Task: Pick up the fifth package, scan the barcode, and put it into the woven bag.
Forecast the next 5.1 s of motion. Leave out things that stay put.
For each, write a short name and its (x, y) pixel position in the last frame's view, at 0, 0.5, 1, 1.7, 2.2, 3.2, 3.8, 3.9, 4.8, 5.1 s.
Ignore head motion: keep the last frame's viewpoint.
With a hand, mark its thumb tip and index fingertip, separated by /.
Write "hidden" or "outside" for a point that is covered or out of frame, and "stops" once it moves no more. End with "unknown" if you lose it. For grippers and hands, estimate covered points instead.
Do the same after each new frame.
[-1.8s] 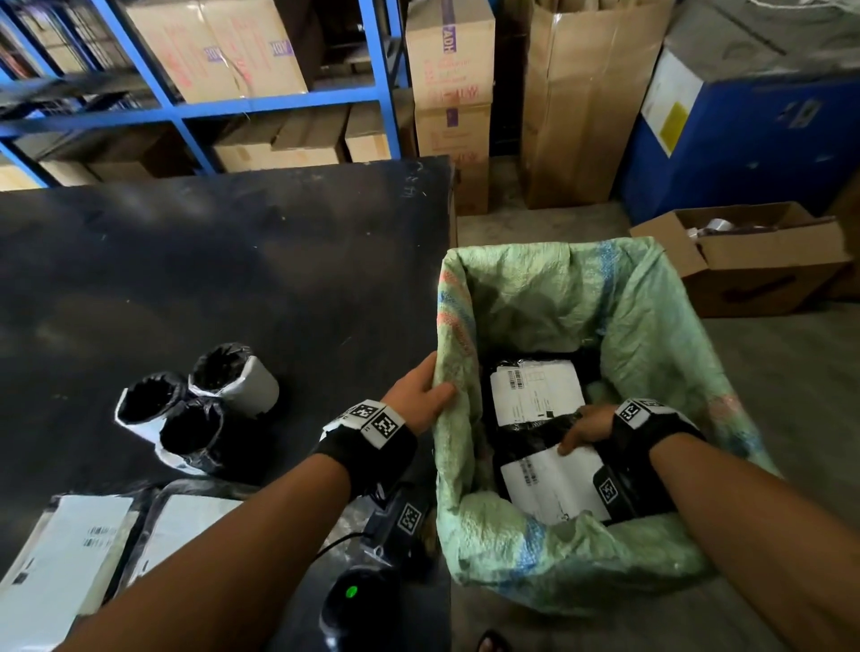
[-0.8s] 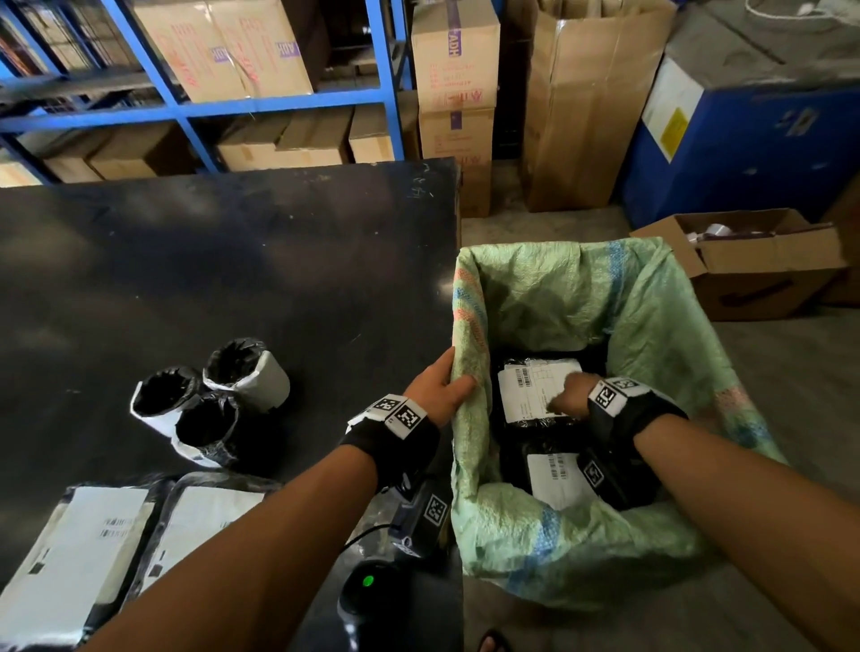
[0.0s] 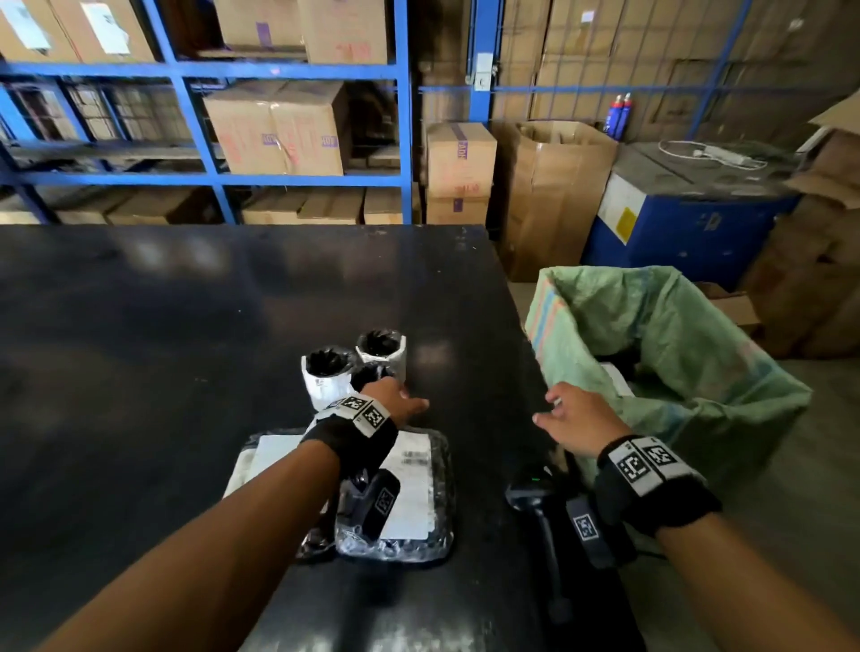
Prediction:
flat black package with white label: (403, 495) (395, 495) (412, 493) (437, 479) (409, 382) (395, 383) (348, 442) (351, 446) (630, 270) (699, 254)
black handheld barcode scanner: (540, 522) (543, 519) (544, 521) (570, 470) (568, 372) (514, 376) (537, 508) (535, 508) (518, 514) (518, 514)
left hand: (425, 403)/(408, 412) (380, 487)/(352, 450) (402, 496)/(382, 494) (441, 469)/(422, 468) (414, 390)/(401, 361) (397, 389)/(384, 365) (345, 441)/(340, 419) (350, 445)/(344, 422) (631, 278)/(605, 265) (676, 276)/(624, 278)
right hand: (533, 416)/(546, 403) (519, 528)/(556, 494) (541, 555)/(544, 551) (565, 497)/(568, 493) (550, 404)/(556, 397) (501, 414)/(508, 408) (533, 545)/(539, 551) (531, 550)/(537, 553) (672, 299)/(657, 297) (738, 244)/(738, 240)

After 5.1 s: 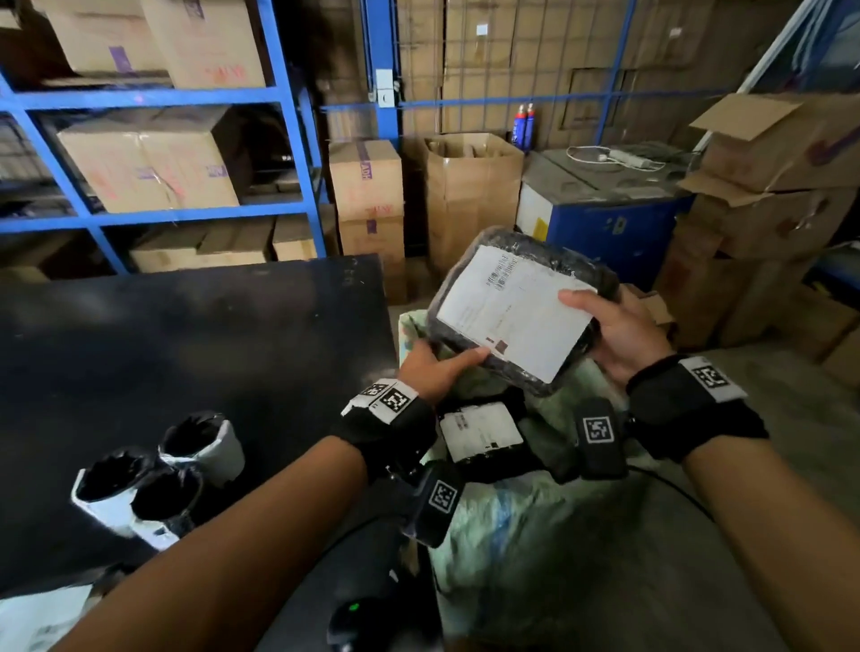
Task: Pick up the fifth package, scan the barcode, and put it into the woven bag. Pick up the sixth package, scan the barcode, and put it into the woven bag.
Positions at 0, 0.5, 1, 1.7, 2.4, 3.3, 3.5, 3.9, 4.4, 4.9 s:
flat black package with white label: (517, 309) (487, 391) (475, 413) (484, 406) (478, 426) stops
flat black package with oversized white label: (47, 618) (47, 618) (47, 618) (47, 618) (47, 618) outside outside outside (54, 648) (48, 499)
black handheld barcode scanner: (360, 629) (360, 629) (360, 629) (360, 629) (360, 629) (384, 621) (389, 618) (392, 617) (316, 587) (98, 530)
left hand: (493, 339)/(457, 334) (432, 411)/(410, 388) (423, 408)/(410, 382) (421, 409)/(409, 380) (411, 422)/(393, 426) outside outside outside outside outside
right hand: (555, 296)/(566, 285) (481, 369)/(499, 360) (485, 388)/(510, 377) (486, 438)/(465, 403) (422, 381)/(433, 359) (334, 646)/(402, 545) (344, 645)/(393, 578) outside/(389, 626) (275, 618)/(279, 627) (10, 559)/(24, 566)

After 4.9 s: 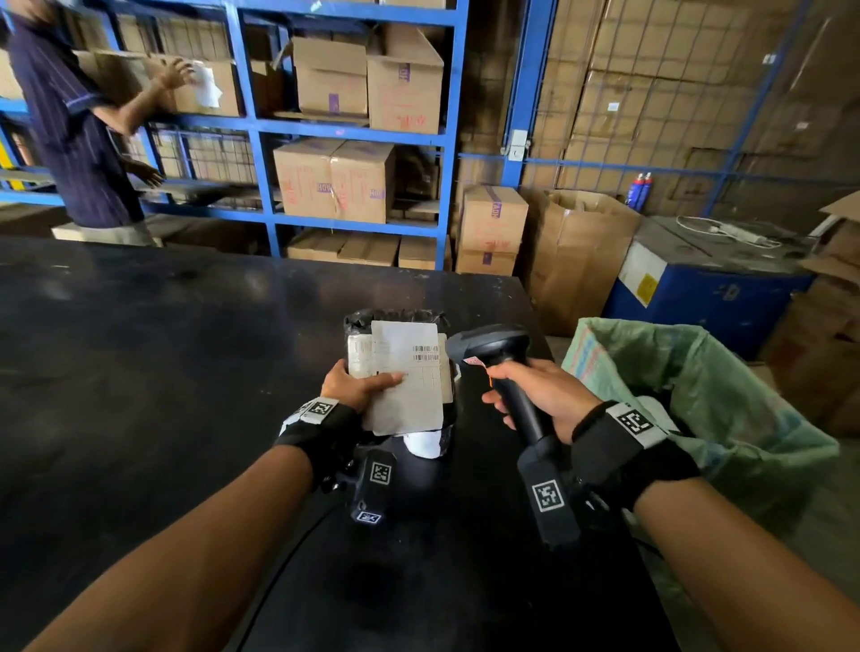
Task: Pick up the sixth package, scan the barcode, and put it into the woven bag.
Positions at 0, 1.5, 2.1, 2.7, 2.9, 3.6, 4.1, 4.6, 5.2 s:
flat black package with oversized white label: (400, 374) (471, 349) (474, 359) (485, 368) (488, 371) (463, 406) (517, 379) (706, 285) (663, 383)
black handheld barcode scanner: (505, 376) (582, 360) (582, 368) (587, 376) (589, 377) (580, 504) (580, 524) stops
left hand: (405, 375)/(377, 366) (476, 353)/(440, 339) (478, 361)/(441, 346) (485, 372)/(452, 354) (489, 374)/(455, 356) (459, 412)/(434, 398) (506, 386)/(482, 373) (687, 308)/(659, 302) (615, 380)/(591, 358)
right hand: (487, 371)/(485, 380) (562, 358)/(568, 371) (562, 370)/(574, 382) (568, 376)/(578, 389) (572, 379)/(581, 392) (572, 514)/(583, 505) (587, 475)/(604, 485) (712, 309)/(704, 307) (649, 374)/(650, 371)

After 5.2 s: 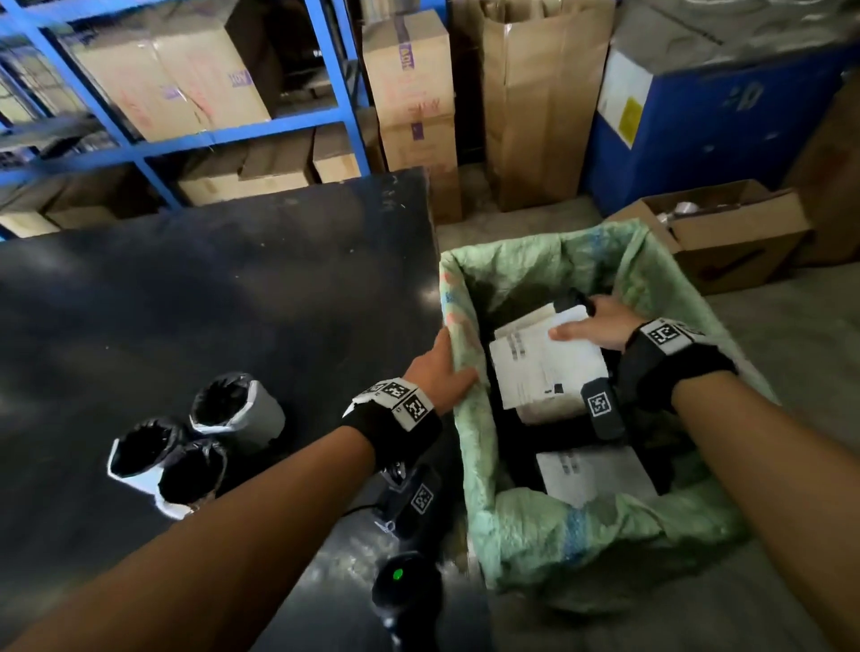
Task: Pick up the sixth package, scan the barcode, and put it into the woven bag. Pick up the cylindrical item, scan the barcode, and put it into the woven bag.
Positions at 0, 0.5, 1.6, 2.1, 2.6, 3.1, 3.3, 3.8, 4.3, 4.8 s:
flat black package with oversized white label: (548, 363) (557, 441) (584, 463) stops
black handheld barcode scanner: (406, 602) (406, 602) (406, 602) (406, 602) (427, 614) (385, 543) (356, 480) (332, 398) (279, 381) (282, 431)
black cylinder with white label: (193, 480) (193, 480) (193, 480) (191, 508) (214, 507) (251, 455) (263, 406) (274, 379) (236, 430) (192, 359)
left hand: (473, 371)/(449, 328) (478, 373)/(453, 321) (414, 391)/(401, 373) (189, 474)/(199, 456) (202, 504)/(211, 487) (228, 449)/(231, 460) (228, 405)/(252, 398) (232, 383)/(268, 378) (198, 466)/(254, 397) (168, 380)/(206, 335)
right hand: (544, 333)/(553, 320) (573, 423)/(571, 411) (417, 341)/(454, 335) (348, 516)/(402, 482) outside/(435, 632) (351, 589)/(344, 599) (318, 551)/(303, 540) (266, 451)/(255, 436) (208, 452)/(201, 425) (213, 500)/(213, 500)

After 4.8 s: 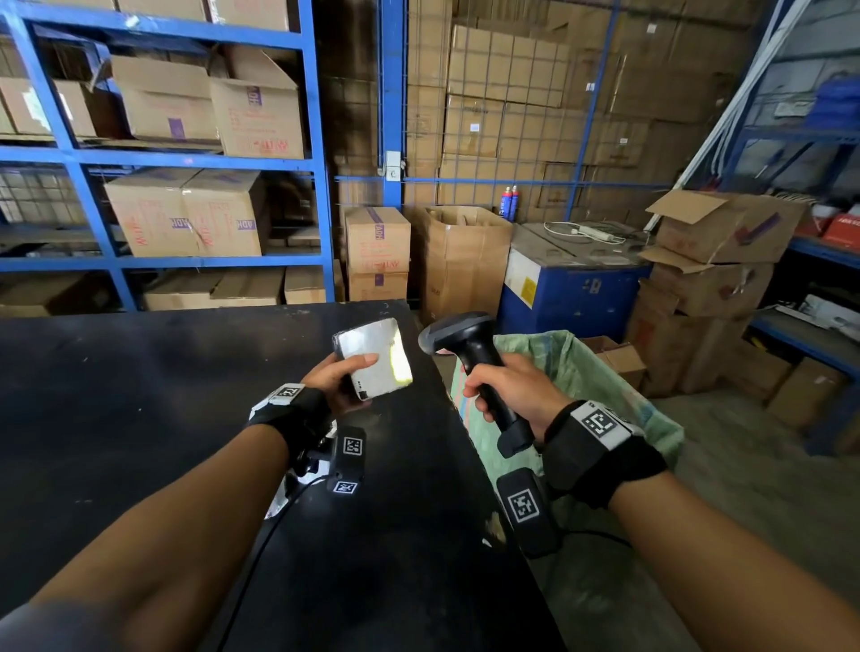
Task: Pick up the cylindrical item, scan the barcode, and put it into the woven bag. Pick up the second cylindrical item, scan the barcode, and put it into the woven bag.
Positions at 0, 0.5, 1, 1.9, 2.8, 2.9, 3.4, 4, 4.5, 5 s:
black handheld barcode scanner: (476, 364) (463, 366) (460, 372) (448, 543) (447, 553) stops
black cylinder with white label: (374, 359) (365, 365) (366, 370) (275, 494) (537, 367) (560, 353) (536, 388) (539, 390) (529, 387) (529, 387)
left hand: (379, 360)/(367, 352) (364, 369)/(358, 361) (369, 373)/(364, 363) (269, 505)/(283, 489) (505, 353)/(492, 361) (501, 379)/(473, 375) (509, 411)/(482, 389) (502, 411)/(482, 397) (458, 396)/(447, 393) (295, 441)/(293, 435)
right hand: (465, 380)/(465, 380) (452, 386)/(450, 383) (450, 391)/(450, 390) (435, 576)/(439, 589) (546, 367)/(552, 356) (564, 350)/(569, 341) (536, 388)/(539, 388) (537, 390)/(539, 385) (495, 348)/(494, 345) (420, 455)/(430, 448)

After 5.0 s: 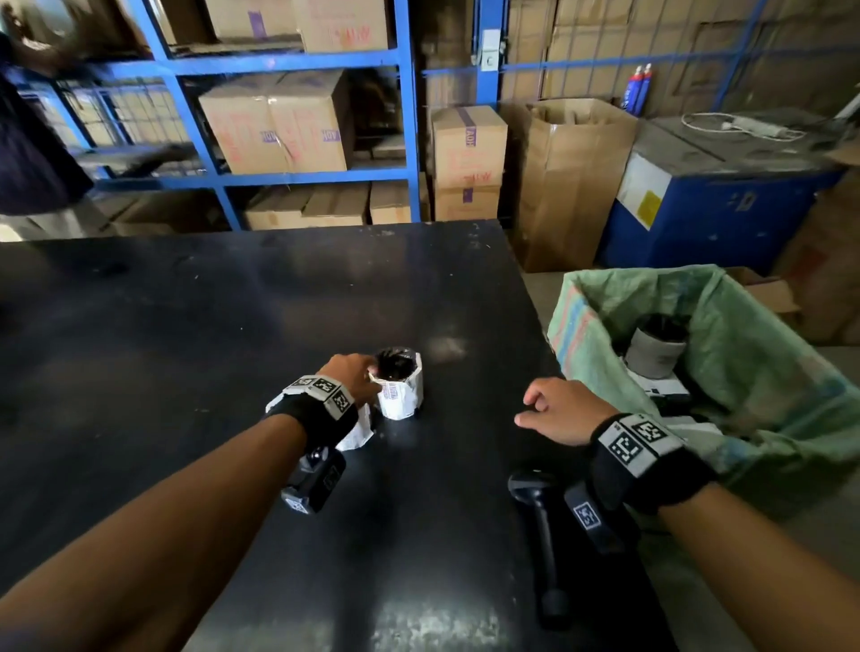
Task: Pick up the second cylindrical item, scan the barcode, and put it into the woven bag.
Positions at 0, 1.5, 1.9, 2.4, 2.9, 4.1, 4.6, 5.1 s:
black handheld barcode scanner: (540, 520) (476, 287) (420, 279) (403, 287) (405, 301) (419, 331) (455, 355) (529, 480)
black cylinder with white label: (396, 383) (427, 271) (387, 255) (383, 265) (391, 273) (405, 305) (416, 322) (417, 397)
left hand: (377, 383)/(376, 375) (389, 263)/(384, 280) (354, 243)/(346, 261) (357, 253)/(329, 272) (367, 260)/(352, 274) (385, 291)/(371, 305) (387, 306)/(387, 318) (396, 388)/(403, 390)
right hand: (514, 417)/(526, 408) (452, 313)/(455, 310) (398, 313)/(408, 309) (388, 324)/(391, 323) (393, 338)/(395, 337) (414, 367)/(417, 365) (449, 391)/(451, 388) (508, 501)/(520, 503)

